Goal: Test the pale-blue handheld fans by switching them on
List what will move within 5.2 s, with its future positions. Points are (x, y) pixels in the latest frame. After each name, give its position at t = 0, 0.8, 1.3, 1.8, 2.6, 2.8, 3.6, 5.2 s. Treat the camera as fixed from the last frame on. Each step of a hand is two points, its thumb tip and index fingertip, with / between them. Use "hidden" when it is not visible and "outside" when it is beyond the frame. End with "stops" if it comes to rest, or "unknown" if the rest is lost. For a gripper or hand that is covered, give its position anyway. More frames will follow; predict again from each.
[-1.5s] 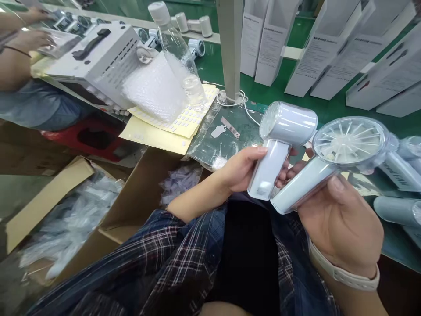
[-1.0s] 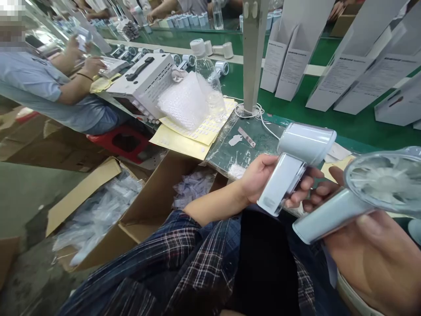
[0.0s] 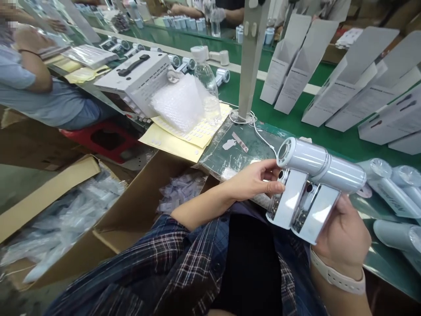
pale-blue handheld fan: (294, 178) (280, 217) (63, 171) (234, 140) (252, 172) (246, 171) (243, 186) (182, 161)
pale-blue handheld fan: (329, 193) (335, 246) (386, 229) outside hidden hidden hidden hidden
white wiping cloth: hidden (314, 156) (314, 156) (314, 156) (267, 133) (211, 124) (224, 128) (224, 128)
clear plastic bottle with white cap: (207, 85) (207, 85) (207, 85) (207, 85) (207, 85) (207, 85) (207, 85) (212, 62)
left hand: (293, 189)/(288, 175) (287, 209)/(295, 210) (88, 200)/(191, 154) (259, 152)/(258, 133) (261, 183)/(260, 158) (256, 181)/(254, 156) (250, 196)/(252, 174) (173, 154)/(198, 151)
right hand: (333, 188)/(323, 177) (309, 227)/(317, 221) unknown

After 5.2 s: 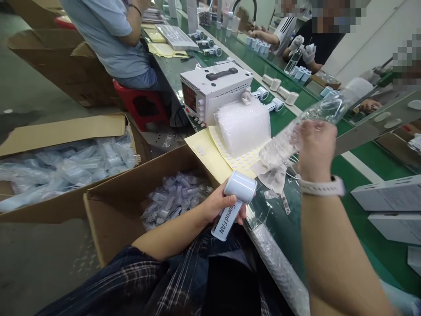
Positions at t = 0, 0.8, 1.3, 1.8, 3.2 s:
pale-blue handheld fan: (234, 202) (262, 213) (261, 228) (295, 233) (300, 242)
white wiping cloth: (273, 169) (292, 206) (279, 221) (272, 171) (272, 171)
clear plastic bottle with white cap: (316, 121) (283, 130) stops
left hand: (236, 198)/(248, 192) (278, 221)/(268, 200) (282, 256)/(271, 213) unknown
right hand: (294, 123)/(300, 125) (295, 199)/(296, 204) (276, 200)/(269, 197) (278, 255)/(275, 228) (309, 275)/(309, 255)

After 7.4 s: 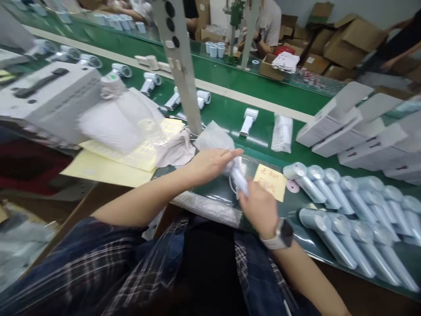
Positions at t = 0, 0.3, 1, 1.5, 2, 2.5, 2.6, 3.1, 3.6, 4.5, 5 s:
pale-blue handheld fan: (238, 176) (282, 168) hidden (244, 119) (259, 135) stops
bubble wrap bag: (216, 140) (284, 132) hidden (244, 119) (259, 134) stops
pale-blue handheld fan: (249, 121) (249, 121) (255, 117) (221, 160) (217, 164) stops
pale-blue handheld fan: (303, 180) (303, 180) (303, 180) (303, 180) (300, 177) (297, 174) (294, 172) (226, 167) (220, 167) (283, 134) (285, 144)
bubble wrap bag: hidden hidden hidden hidden (118, 126) (116, 130) (174, 148) (188, 153) (201, 140) (282, 132) (285, 144)
bubble wrap bag: hidden hidden hidden hidden hidden hidden hidden hidden hidden (102, 124) (116, 129)
left hand: (224, 166)/(240, 157) (237, 166)/(253, 158) (261, 130)/(258, 133) (218, 189)/(223, 180) (109, 142)/(120, 141) (148, 136)/(147, 136) (202, 153)/(204, 155) (214, 153)/(221, 143) (214, 163)/(236, 152) (120, 144)/(118, 148) (158, 140)/(158, 139)
right hand: (240, 193)/(242, 183) (249, 170)/(243, 174) (288, 138)/(297, 162) (245, 140)/(249, 136) unknown

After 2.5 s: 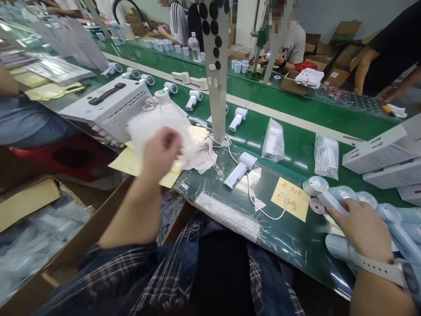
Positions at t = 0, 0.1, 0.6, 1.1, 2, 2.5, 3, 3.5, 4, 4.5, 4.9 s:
pale-blue handheld fan: (324, 193) (322, 191) (250, 176) (255, 176) (313, 150) (352, 170) stops
bubble wrap bag: (158, 132) (203, 152) (215, 158) (234, 148) (313, 148) (352, 170) stops
pale-blue handheld fan: (342, 248) (342, 248) (342, 248) (342, 248) (342, 248) (342, 248) (313, 238) (246, 169) (254, 168) (253, 192) (292, 139)
bubble wrap bag: hidden hidden hidden hidden (147, 125) (163, 131) (226, 159) (204, 151) (235, 142) (247, 185) (292, 138)
left hand: (183, 139)/(182, 139) (227, 159)/(228, 161) (237, 160)/(244, 151) (238, 170)/(262, 162) (157, 144)/(154, 146) (191, 143)/(191, 142) (248, 171)/(255, 169) (235, 157)/(245, 145) (241, 170)/(267, 161) (181, 135)/(181, 117) (153, 139)/(152, 139)
right hand: (331, 205)/(338, 209) (326, 200)/(335, 204) (253, 189)/(258, 185) (248, 181)/(255, 181) (312, 158)/(317, 159) (380, 277)/(393, 279) (306, 246)/(314, 247) (250, 183)/(256, 174) (254, 179)/(261, 185) (276, 166)/(276, 166) (283, 149)/(288, 144)

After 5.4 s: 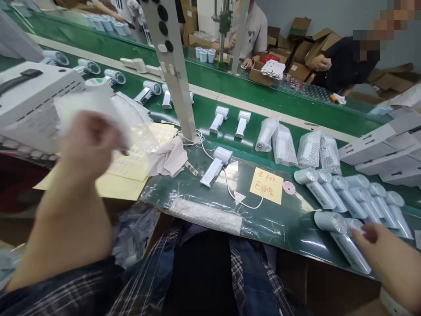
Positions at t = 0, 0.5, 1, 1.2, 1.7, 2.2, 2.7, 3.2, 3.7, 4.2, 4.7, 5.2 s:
pale-blue handheld fan: (341, 235) (300, 211) (217, 163) (213, 165) (227, 169) (221, 198) (291, 121) (276, 129) (282, 135) stops
bubble wrap bag: (141, 144) (191, 160) (173, 153) (164, 153) (203, 140) (217, 192) (291, 119) (275, 127) (282, 135) stops
pale-blue handheld fan: (218, 119) (218, 119) (218, 119) (218, 119) (218, 119) (218, 119) (218, 119) (239, 121) (238, 121) (213, 137) (191, 163) (179, 165)
pale-blue handheld fan: (242, 123) (242, 123) (242, 123) (242, 123) (242, 123) (242, 123) (242, 123) (242, 123) (265, 121) (226, 132) (197, 160) (186, 162)
white charging cable: (230, 191) (230, 191) (230, 191) (230, 191) (230, 191) (230, 191) (230, 191) (230, 191) (230, 191) (232, 202) (209, 210) (206, 212)
right hand: (346, 223)/(356, 233) (299, 219)/(303, 217) (224, 172)/(229, 163) (222, 176)/(226, 165) (224, 175)/(234, 176) (231, 210)/(229, 214) (303, 110)/(305, 121) (269, 134)/(275, 133) (264, 140)/(260, 133) (254, 187)/(254, 191) (220, 204)/(222, 210) (228, 201)/(227, 209)

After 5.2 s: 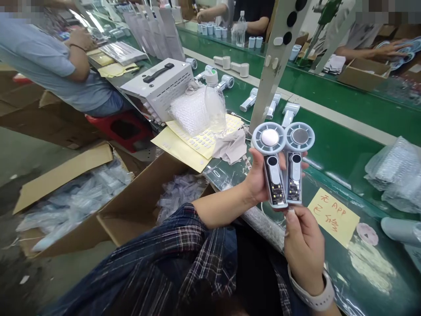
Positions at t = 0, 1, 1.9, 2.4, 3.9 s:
pale-blue handheld fan: (272, 158) (287, 173) (316, 193) (304, 184) (199, 163)
pale-blue handheld fan: (297, 158) (354, 216) (344, 217) (342, 219) (218, 161)
white charging cable: (264, 211) (279, 151) stops
left hand: (253, 145)/(280, 170) (286, 179)/(297, 186) (314, 224)/(307, 201) (309, 204)/(297, 190) (184, 160)/(212, 172)
right hand: (291, 212)/(283, 219) (310, 222)/(319, 204) (323, 228)/(319, 215) (327, 226)/(321, 215) (247, 146)/(246, 146)

